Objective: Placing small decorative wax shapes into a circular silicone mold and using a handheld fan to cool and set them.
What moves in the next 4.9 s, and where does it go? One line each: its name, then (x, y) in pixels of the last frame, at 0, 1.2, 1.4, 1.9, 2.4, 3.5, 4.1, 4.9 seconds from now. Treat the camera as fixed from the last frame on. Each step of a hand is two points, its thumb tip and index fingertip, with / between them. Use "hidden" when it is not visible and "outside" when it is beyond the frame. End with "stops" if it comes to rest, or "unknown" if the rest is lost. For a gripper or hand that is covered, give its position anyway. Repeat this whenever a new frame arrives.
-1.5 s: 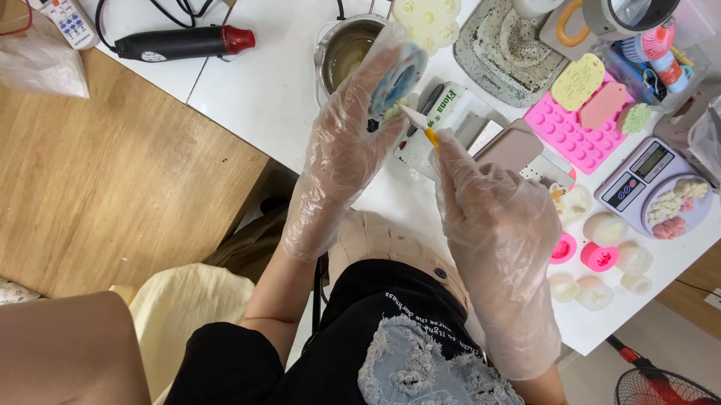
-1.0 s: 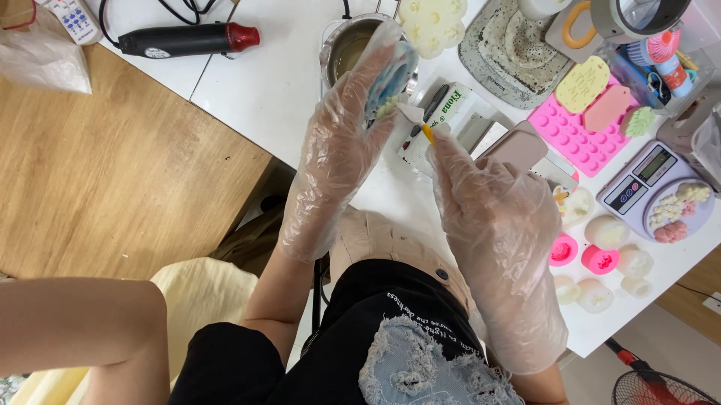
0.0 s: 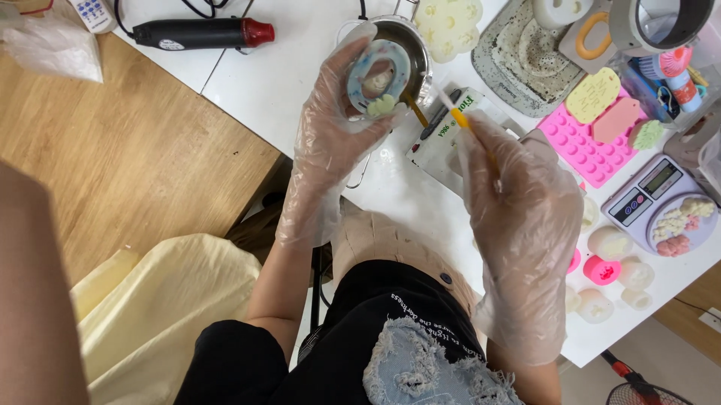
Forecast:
blue oval wax ring with green flower: (379, 78) (346, 62) (367, 63) (429, 81) (430, 86) (422, 83) (433, 85) (398, 87)
yellow-handled palette knife: (461, 119) (410, 132) (443, 124) (450, 143) (454, 144) (449, 136) (449, 139) (426, 127)
left hand: (400, 120)/(363, 40) (379, 100)/(325, 23) (391, 99)/(346, 27) (431, 117)/(433, 51) (421, 117)/(434, 60) (417, 119)/(420, 56) (442, 130)/(419, 60) (404, 117)/(392, 63)
right hand: (468, 138)/(478, 115) (415, 140)/(424, 134) (455, 151)/(460, 127) (462, 167)/(469, 145) (462, 166)/(469, 147) (460, 155)/(467, 138) (458, 162)/(463, 139) (437, 142)/(441, 127)

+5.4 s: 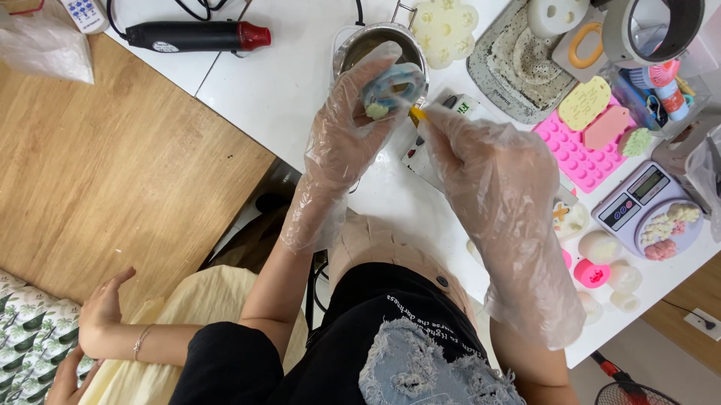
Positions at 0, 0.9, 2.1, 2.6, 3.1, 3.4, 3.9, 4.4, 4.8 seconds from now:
blue oval wax ring with green flower: (393, 89) (386, 109) (391, 132) (386, 117) (381, 94) (378, 83) stops
yellow-handled palette knife: (418, 115) (425, 127) (461, 162) (452, 140) (441, 113) (437, 107) (434, 101) stops
left hand: (402, 117)/(387, 59) (387, 118)/(381, 93) (413, 158)/(407, 94) (411, 147)/(405, 87) (406, 119)/(401, 67) (406, 107)/(395, 57) (406, 98)/(391, 52) (403, 104)/(389, 57) (401, 103)/(390, 58)
right hand: (428, 130)/(433, 111) (433, 144)/(437, 130) (472, 182)/(479, 163) (458, 163)/(465, 143) (448, 133)/(453, 111) (445, 129)/(448, 107) (443, 123)/(446, 101) stops

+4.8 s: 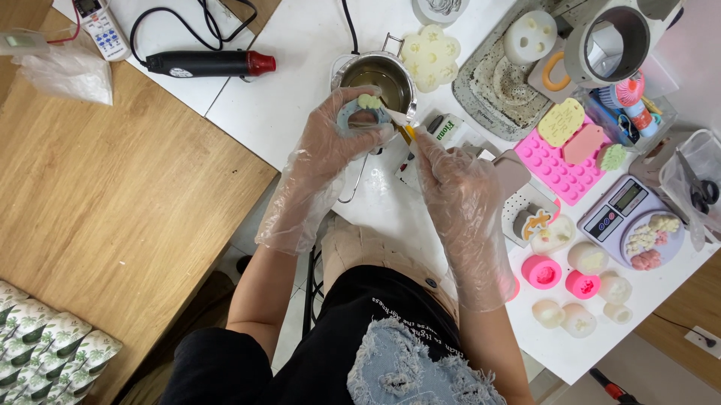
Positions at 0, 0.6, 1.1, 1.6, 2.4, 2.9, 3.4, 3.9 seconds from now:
blue oval wax ring with green flower: (363, 117) (362, 117) (364, 118) (364, 119) (365, 125) (373, 133) (318, 149) (337, 154)
yellow-handled palette knife: (410, 133) (408, 132) (411, 134) (413, 136) (409, 136) (417, 141) (416, 148) (380, 155)
left hand: (387, 134)/(376, 94) (387, 134)/(376, 95) (387, 135)/(378, 95) (388, 138)/(379, 96) (389, 146)/(375, 103) (398, 159)/(378, 111) (346, 168)/(320, 120) (357, 173)/(344, 132)
right hand: (420, 153)/(420, 132) (417, 152)/(419, 131) (419, 153)/(419, 134) (420, 154)/(421, 135) (411, 150)/(415, 135) (423, 152)/(428, 148) (431, 160)/(430, 165) (388, 162)/(393, 175)

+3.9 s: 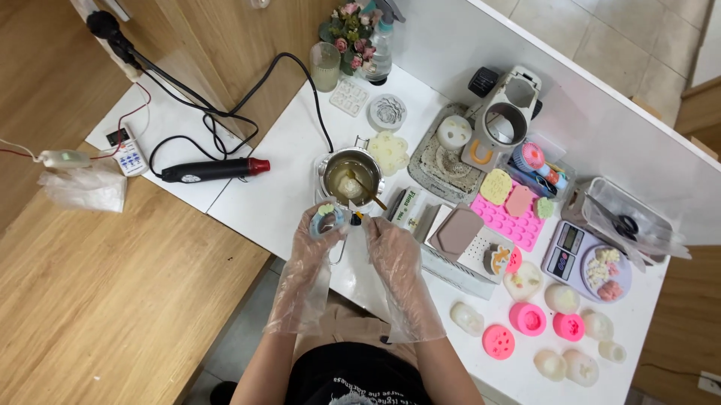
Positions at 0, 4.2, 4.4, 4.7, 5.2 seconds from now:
blue oval wax ring with green flower: (327, 220) (483, 214) (500, 238) (482, 265) (480, 253)
yellow-handled palette knife: (360, 216) hidden (564, 131) (672, 154) (608, 191)
left hand: (344, 232)/(331, 204) (527, 230)/(461, 177) (542, 253)/(470, 199) (532, 276)/(451, 232) (523, 273)/(443, 222)

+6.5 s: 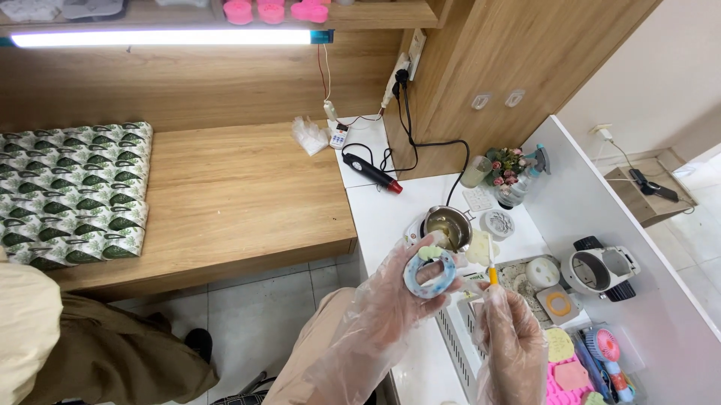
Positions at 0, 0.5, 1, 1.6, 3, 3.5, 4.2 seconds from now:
blue oval wax ring with green flower: (429, 272) (429, 268) (426, 275) (434, 268) (444, 277) (441, 284) (441, 290)
yellow-handled palette knife: (492, 276) (497, 282) (501, 289) (500, 293) (474, 319) (463, 325) (462, 324)
left hand: (399, 245)/(431, 238) (404, 249)/(430, 235) (396, 246)/(444, 248) (400, 235)/(448, 233) (409, 251)/(451, 242) (408, 263)/(444, 248) (412, 261)/(446, 258)
right hand: (494, 295)/(480, 289) (498, 302)/(487, 298) (502, 307)/(488, 302) (508, 310)/(495, 303) (477, 348)/(488, 328) (465, 354)/(480, 329) (465, 348)/(476, 330)

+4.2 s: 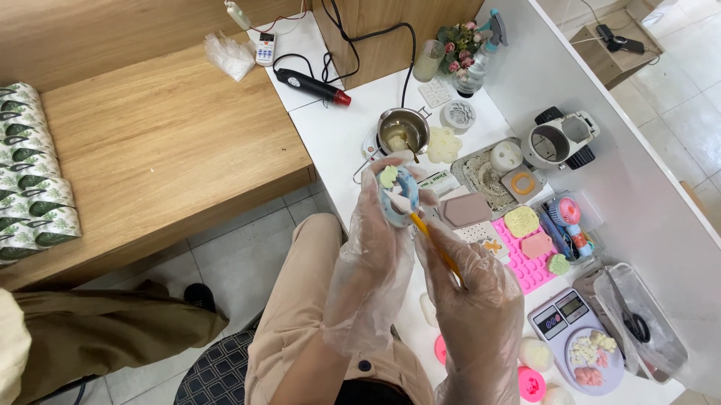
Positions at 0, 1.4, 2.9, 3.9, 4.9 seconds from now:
blue oval wax ring with green flower: (398, 195) (402, 146) (401, 137) stops
yellow-handled palette knife: (419, 224) (412, 125) (405, 135) (406, 133) (406, 126)
left hand: (360, 173)/(398, 160) (392, 121)/(413, 130) (396, 113)/(410, 130) stops
right hand: (426, 246)/(434, 225) (409, 135)/(416, 130) (403, 141)/(409, 145) (404, 140)/(412, 140) (401, 143)/(412, 127)

